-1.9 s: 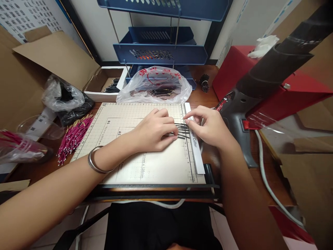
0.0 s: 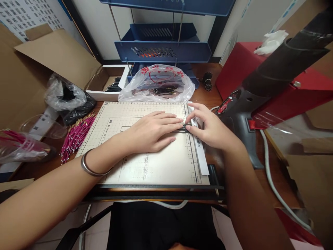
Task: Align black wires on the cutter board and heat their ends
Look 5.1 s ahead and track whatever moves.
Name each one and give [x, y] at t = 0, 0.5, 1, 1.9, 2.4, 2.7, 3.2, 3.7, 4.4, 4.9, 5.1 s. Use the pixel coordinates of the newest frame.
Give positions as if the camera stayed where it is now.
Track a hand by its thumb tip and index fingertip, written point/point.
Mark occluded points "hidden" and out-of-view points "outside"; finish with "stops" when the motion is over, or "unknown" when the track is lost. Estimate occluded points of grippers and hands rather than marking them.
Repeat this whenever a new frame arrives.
bunch of black wires: [180, 128] [183, 127] [185, 128] [184, 129] [186, 130] [187, 129] [187, 128] [187, 129] [186, 129] [179, 130] [179, 130]
left hand: [174, 138]/[184, 128] [168, 130]/[183, 132] [170, 131]/[183, 133] [168, 132]/[182, 134] [175, 135]/[184, 134] [178, 140]/[184, 135] [180, 139]/[183, 133] [179, 139]/[182, 135] [180, 133]/[181, 130] [184, 123]/[182, 125] [183, 123]/[181, 126]
right hand: [187, 127]/[186, 125] [185, 133]/[186, 125] [186, 133]/[186, 127] [186, 129]/[186, 127] [188, 126]/[189, 126] [190, 122]/[189, 121] [185, 133]/[182, 120] [192, 137]/[183, 121] [190, 121]/[189, 118] [187, 119]/[187, 113] [185, 112]/[187, 105]

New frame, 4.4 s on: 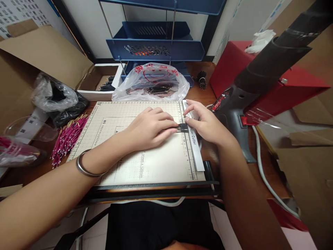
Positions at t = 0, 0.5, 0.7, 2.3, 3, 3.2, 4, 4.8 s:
single black wire: hidden [179, 119] [179, 116] [172, 107] [172, 105] stops
left hand: [175, 131]/[177, 128] [179, 121]/[177, 124] [178, 121]/[177, 125] [168, 105]/[167, 108] [168, 104]/[166, 107] [168, 104]/[167, 106] stops
right hand: [185, 120]/[185, 116] [182, 118]/[182, 111] [181, 110]/[182, 103] unknown

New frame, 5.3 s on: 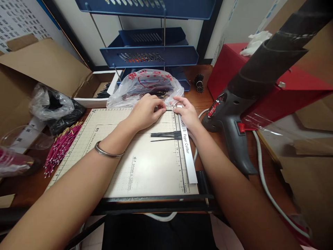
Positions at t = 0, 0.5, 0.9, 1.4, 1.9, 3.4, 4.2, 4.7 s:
single black wire: hidden hidden hidden [173, 132] [169, 126] [168, 111] stops
left hand: [165, 110]/[164, 112] [164, 109]/[164, 110] [173, 128]/[173, 131] [172, 130]/[172, 134] [168, 125]/[168, 129] [164, 115]/[162, 118] stops

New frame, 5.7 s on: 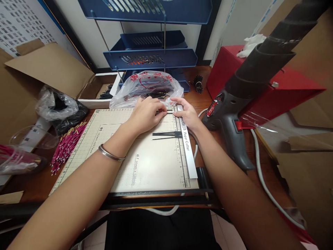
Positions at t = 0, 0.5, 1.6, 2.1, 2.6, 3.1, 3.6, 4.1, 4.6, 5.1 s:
single black wire: hidden hidden hidden hidden [175, 131] [171, 122] [170, 118] stops
left hand: [165, 111]/[164, 115] [165, 111]/[164, 114] [165, 110]/[164, 114] [167, 109]/[166, 112] [173, 129]/[172, 133] [168, 121]/[167, 126] [165, 116]/[163, 120] stops

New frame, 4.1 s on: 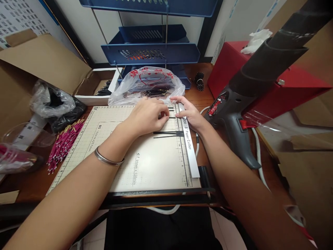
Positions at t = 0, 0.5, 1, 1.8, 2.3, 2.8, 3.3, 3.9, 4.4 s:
single black wire: hidden hidden hidden hidden hidden [177, 131] [173, 122] [171, 119] [171, 118]
left hand: [167, 117]/[166, 119] [166, 115]/[166, 117] [166, 114]/[166, 117] [167, 114]/[166, 117] [175, 121]/[174, 125] [175, 129]/[173, 134] [167, 121]/[168, 124] [166, 117]/[166, 120] [166, 117]/[166, 119]

